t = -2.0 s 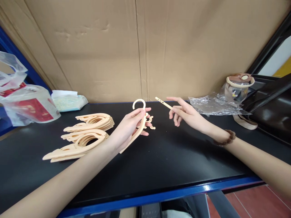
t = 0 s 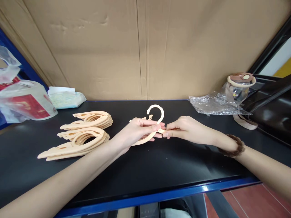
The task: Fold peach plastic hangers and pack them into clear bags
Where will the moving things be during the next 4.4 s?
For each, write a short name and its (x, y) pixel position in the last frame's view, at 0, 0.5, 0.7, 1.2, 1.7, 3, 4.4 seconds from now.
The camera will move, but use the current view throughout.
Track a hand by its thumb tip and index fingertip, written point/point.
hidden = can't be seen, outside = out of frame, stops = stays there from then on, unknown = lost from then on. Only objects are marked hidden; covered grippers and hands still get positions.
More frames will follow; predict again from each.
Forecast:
peach folding hanger body with hook: (154, 131) (167, 104) (168, 104) (188, 106) (191, 104) (185, 107) (174, 113)
peach plastic hanger arm: (162, 131) (176, 103) (176, 104) (209, 127) (210, 125) (204, 127) (199, 118)
left hand: (163, 125)/(166, 126) (148, 116)/(153, 113) (144, 114)/(149, 114) (154, 126)/(160, 117) (147, 124)/(149, 123) (157, 122)/(147, 125) (155, 126)/(146, 126)
right hand: (163, 134)/(170, 141) (174, 104)/(177, 114) (175, 105)/(177, 95) (164, 121)/(159, 114) (169, 114)/(166, 110) (164, 123)/(156, 118) (164, 127)/(155, 124)

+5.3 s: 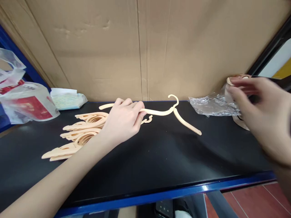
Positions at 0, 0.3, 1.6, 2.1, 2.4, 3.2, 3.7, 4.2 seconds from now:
peach folding hanger body with hook: (170, 111) (179, 113) (135, 110) (131, 107) (133, 110) (138, 134) (127, 136) (124, 136)
peach plastic hanger arm: (186, 124) (200, 129) (164, 120) (162, 120) (164, 124) (169, 143) (168, 131) (161, 128)
peach hanger end clip: (108, 106) (117, 109) (19, 134) (41, 158) (45, 161) (76, 157) (62, 164) (61, 163)
peach hanger end clip: (147, 121) (147, 121) hidden hidden hidden (141, 124) (167, 116) (176, 121)
left hand: (144, 110)/(140, 113) (151, 114)/(148, 118) (151, 119)/(156, 116) (147, 121)/(153, 118) (152, 128)/(153, 126) (164, 146)/(177, 139) (159, 136)/(165, 133) (160, 132)/(158, 135)
right hand: (217, 88)/(216, 85) (237, 144)/(233, 126) (168, 127)/(168, 110) unknown

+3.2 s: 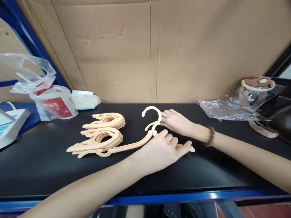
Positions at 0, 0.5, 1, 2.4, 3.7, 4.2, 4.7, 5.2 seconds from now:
peach folding hanger body with hook: (149, 135) (139, 136) (136, 136) (134, 138) (138, 137) (141, 137) (141, 138) (160, 117)
peach plastic hanger arm: (180, 146) (180, 133) (172, 131) (172, 132) (176, 136) (177, 135) (174, 136) (182, 118)
peach hanger end clip: (95, 153) (86, 158) (85, 157) (78, 153) (84, 153) (89, 155) (91, 154) (118, 151)
peach hanger end clip: (151, 125) (178, 119) (187, 124) (177, 130) (187, 138) (191, 136) (190, 137) (200, 112)
left hand: (175, 148)/(188, 142) (170, 139)/(176, 136) (172, 135)/(169, 137) (171, 135)/(176, 129) (175, 138)/(175, 140) (179, 137)/(181, 137) (180, 137)/(181, 136) (169, 133)/(178, 120)
right hand: (159, 122)/(161, 125) (187, 113)/(187, 120) (190, 115)/(187, 119) (182, 133)/(178, 133) (181, 139)/(191, 142) (182, 139)/(199, 141) (184, 136)/(194, 138) (204, 108)/(201, 110)

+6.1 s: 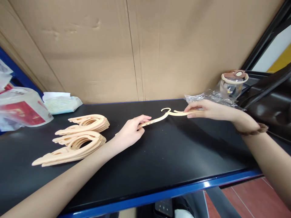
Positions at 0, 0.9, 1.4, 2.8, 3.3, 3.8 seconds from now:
peach folding hanger body with hook: (165, 115) (161, 120) (163, 127) (142, 135) (80, 143) (86, 145)
peach plastic hanger arm: (180, 114) (173, 118) (174, 122) hidden hidden hidden
peach hanger end clip: (190, 112) (186, 116) hidden hidden hidden hidden
left hand: (141, 128)/(152, 120) (150, 131)/(151, 127) (148, 131)/(157, 133) (137, 145)/(141, 123) (76, 155)/(82, 132) unknown
right hand: (187, 117)/(184, 115) (181, 119)/(178, 119) (181, 118)/(179, 121) (174, 119)/(169, 120) (170, 124)/(167, 125) (173, 120)/(171, 119)

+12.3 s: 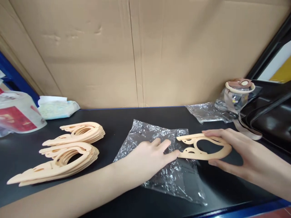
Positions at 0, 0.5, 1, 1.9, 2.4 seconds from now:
peach folding hanger body with hook: (205, 147) (155, 138) (147, 143) (139, 142) (139, 142)
clear plastic bag: (164, 163) (172, 168) (159, 159) (149, 162) (151, 167)
left hand: (161, 155)/(175, 153) (169, 160)/(175, 148) (145, 157)/(147, 136) (123, 159)/(131, 131) (71, 166)/(89, 144)
right hand: (210, 157)/(205, 135) (174, 149)/(167, 134) (159, 149)/(158, 128) (171, 126)/(167, 121) (170, 132)/(166, 130)

